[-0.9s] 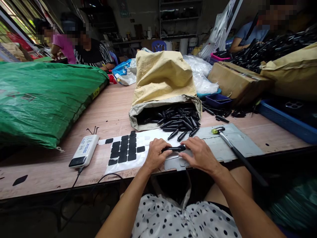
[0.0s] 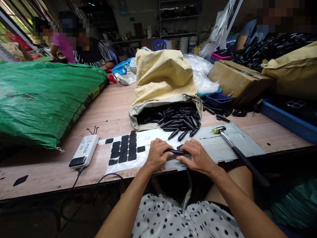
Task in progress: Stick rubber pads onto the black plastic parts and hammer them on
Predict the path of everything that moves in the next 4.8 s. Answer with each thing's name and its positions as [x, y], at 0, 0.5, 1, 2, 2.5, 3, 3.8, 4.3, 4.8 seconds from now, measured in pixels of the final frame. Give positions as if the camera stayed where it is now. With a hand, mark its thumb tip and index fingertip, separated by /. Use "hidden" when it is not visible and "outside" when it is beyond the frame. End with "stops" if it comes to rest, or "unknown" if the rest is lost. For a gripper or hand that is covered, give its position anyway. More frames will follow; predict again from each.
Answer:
small hammer with yellow-green tip and black handle: [237, 152] [237, 152] [237, 152] [200, 159] [202, 160] [238, 158] [237, 153] stops
black tapered plastic part: [175, 152] [184, 176] hidden hidden hidden hidden hidden hidden hidden
black tapered plastic part: [173, 134] [173, 134] [175, 133] [170, 148] [171, 147] [171, 147] [174, 150] stops
left hand: [171, 152]/[174, 152] [181, 177]/[182, 172] [175, 142]/[175, 138] [172, 151]/[172, 146] [172, 150]/[173, 146] [171, 148]/[172, 147] [171, 149]/[173, 149] stops
right hand: [179, 156]/[183, 154] [192, 150]/[191, 147] [194, 146]/[193, 145] [188, 148]/[182, 141] [188, 150]/[182, 141] [220, 139]/[220, 135] [176, 152]/[179, 154] [176, 153]/[179, 155] [176, 156]/[178, 152]

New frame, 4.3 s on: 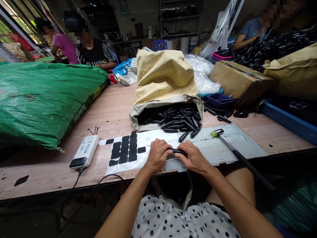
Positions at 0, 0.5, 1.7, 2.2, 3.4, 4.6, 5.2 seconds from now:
small hammer with yellow-green tip and black handle: [239, 155] [239, 155] [239, 155] [239, 155] [196, 163] [237, 154] [237, 154]
black tapered plastic part: [183, 137] [183, 137] [183, 137] [183, 137] [171, 147] [175, 148] [170, 145]
left hand: [172, 151]/[173, 151] [173, 152]/[174, 151] [172, 155]/[174, 152] [180, 199]/[186, 189] [173, 151]/[171, 148] [173, 150]/[172, 146] [172, 149]/[172, 143]
right hand: [176, 154]/[180, 156] [177, 157]/[179, 153] [178, 153]/[179, 153] [194, 147]/[191, 146] [181, 149]/[175, 143] [182, 150]/[180, 140] [177, 146]/[177, 149]

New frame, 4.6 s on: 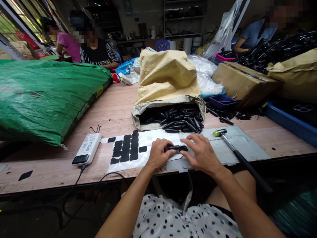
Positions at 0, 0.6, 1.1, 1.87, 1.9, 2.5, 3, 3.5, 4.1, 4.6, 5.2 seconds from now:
small hammer with yellow-green tip and black handle: [239, 157] [239, 157] [239, 157] [239, 157] [239, 157] [239, 157] [239, 157] [239, 157] [236, 157] [198, 161] [218, 159]
black tapered plastic part: [172, 131] [172, 131] [172, 131] [172, 131] [172, 131] [172, 131] [172, 131] [175, 131] [175, 146] [172, 146] [175, 147]
left hand: [174, 150]/[174, 146] [174, 148]/[173, 143] [174, 147]/[171, 145] [174, 151]/[176, 148] [173, 151]/[176, 149] [173, 152]/[175, 151] [184, 196]/[186, 188] [173, 134]/[174, 128] [176, 150]/[175, 145] [175, 149]/[173, 148] [175, 151]/[175, 145]
right hand: [183, 150]/[182, 141] [178, 146]/[178, 149] [177, 148]/[175, 149] [176, 151]/[180, 153] [176, 152]/[180, 153] [178, 153]/[181, 151] [194, 141]/[190, 148] [211, 137]/[212, 133] [219, 138]/[216, 131] [182, 148]/[175, 141] [200, 142]/[196, 136]

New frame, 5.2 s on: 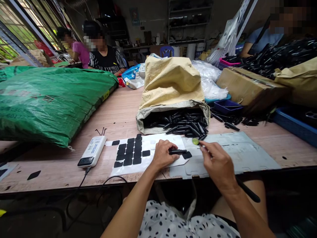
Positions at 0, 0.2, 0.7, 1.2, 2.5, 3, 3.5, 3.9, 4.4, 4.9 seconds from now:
small hammer with yellow-green tip and black handle: [223, 167] [246, 164] stops
black tapered plastic part: hidden hidden hidden [171, 131] [171, 131] [171, 131] [171, 131] [171, 131] [173, 129] [175, 146]
left hand: [178, 156]/[178, 150] [178, 157]/[177, 150] [176, 155]/[177, 151] [178, 155]/[176, 150] [179, 152]/[178, 149] [178, 154]/[177, 155] [182, 159]/[181, 156] [186, 196]/[186, 193] [173, 131]/[174, 129] [174, 147]/[175, 145]
right hand: [203, 148]/[200, 142] [229, 144]/[227, 138] [227, 145]/[228, 139] [180, 154]/[177, 149] [179, 151]/[183, 152] [178, 153]/[183, 158] [193, 153]/[197, 158] [195, 152]/[199, 159] [197, 152]/[199, 159] [232, 146]/[238, 141]

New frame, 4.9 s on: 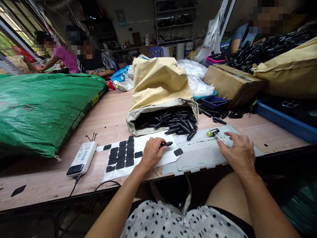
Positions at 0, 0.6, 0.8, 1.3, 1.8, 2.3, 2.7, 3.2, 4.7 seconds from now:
small hammer with yellow-green tip and black handle: [233, 154] [198, 164] [191, 165] [196, 166] [231, 156] [228, 156] [228, 156] [228, 156] [231, 157]
left hand: [166, 146]/[166, 144] [168, 152]/[169, 148] [168, 153]/[168, 149] [168, 152]/[169, 148] [168, 151]/[168, 147] [168, 150]/[169, 148] [165, 150]/[168, 148] [166, 148]/[165, 156] [170, 133]/[169, 131]
right hand: [219, 139]/[225, 134] [188, 151]/[182, 143] [180, 155]/[172, 145] [185, 154]/[178, 144] [222, 144]/[219, 136] [173, 150]/[175, 150] [172, 149]/[173, 153] [191, 141]/[192, 140] [215, 140]/[218, 137]

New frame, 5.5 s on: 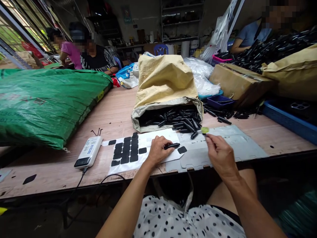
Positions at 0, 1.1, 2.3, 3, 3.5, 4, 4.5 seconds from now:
small hammer with yellow-green tip and black handle: [225, 161] [221, 160] [239, 155] stops
black tapered plastic part: [172, 145] [171, 146] [172, 145] [172, 146] [173, 146] [190, 194] hidden
left hand: [173, 149]/[173, 145] [173, 149]/[172, 146] [170, 146]/[171, 147] [172, 147]/[171, 145] [172, 146]/[172, 145] [190, 200]/[191, 192] [180, 153]/[179, 148]
right hand: [208, 139]/[205, 136] [205, 142]/[203, 138] [175, 147]/[178, 149] [175, 146]/[179, 150] [174, 149]/[179, 150] [189, 141]/[187, 138] [192, 140]/[191, 137]

